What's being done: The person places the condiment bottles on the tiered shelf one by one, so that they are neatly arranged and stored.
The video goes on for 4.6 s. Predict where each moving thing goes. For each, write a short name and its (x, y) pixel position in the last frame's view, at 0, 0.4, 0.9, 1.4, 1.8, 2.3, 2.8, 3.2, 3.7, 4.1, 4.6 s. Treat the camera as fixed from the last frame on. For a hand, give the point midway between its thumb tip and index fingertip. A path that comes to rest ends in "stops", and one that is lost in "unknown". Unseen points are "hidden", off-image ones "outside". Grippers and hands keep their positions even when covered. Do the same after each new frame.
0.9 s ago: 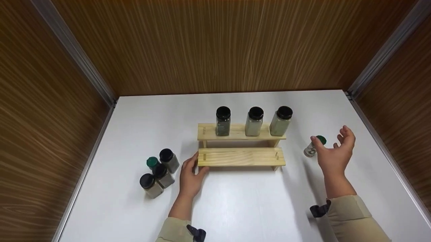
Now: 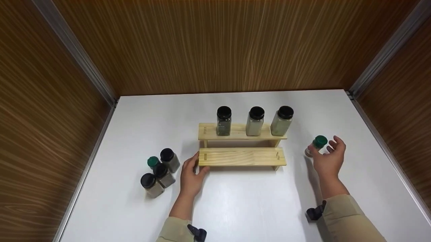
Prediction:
small green-capped spice bottle: (316, 146) (317, 145) (317, 146) (311, 150) (309, 150) (306, 148) (301, 147) (294, 147) (286, 145) (276, 142) (260, 137)
right hand: (326, 139) (324, 140) (319, 142) (314, 147) (312, 148) (310, 144) (303, 143) (296, 143) (289, 142) (279, 139) (263, 132)

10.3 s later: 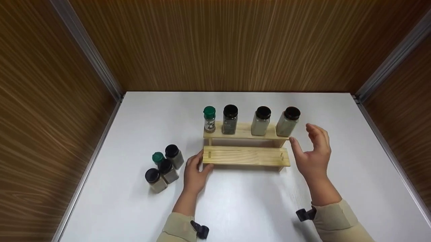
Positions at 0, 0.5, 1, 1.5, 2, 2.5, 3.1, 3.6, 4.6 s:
left hand: (212, 155) (212, 155) (212, 156) (212, 155) (207, 162) (202, 170) (166, 172) (156, 174) (161, 172)
right hand: (301, 130) (296, 146) (291, 151) (287, 153) stops

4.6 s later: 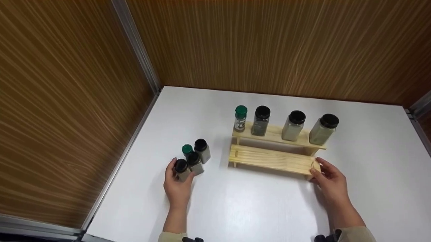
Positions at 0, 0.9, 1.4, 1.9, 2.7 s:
black-capped jar of brown spice: (182, 170) (181, 171) (181, 171) (180, 173) (196, 162)
left hand: (188, 164) (188, 165) (188, 165) (187, 166) (203, 154)

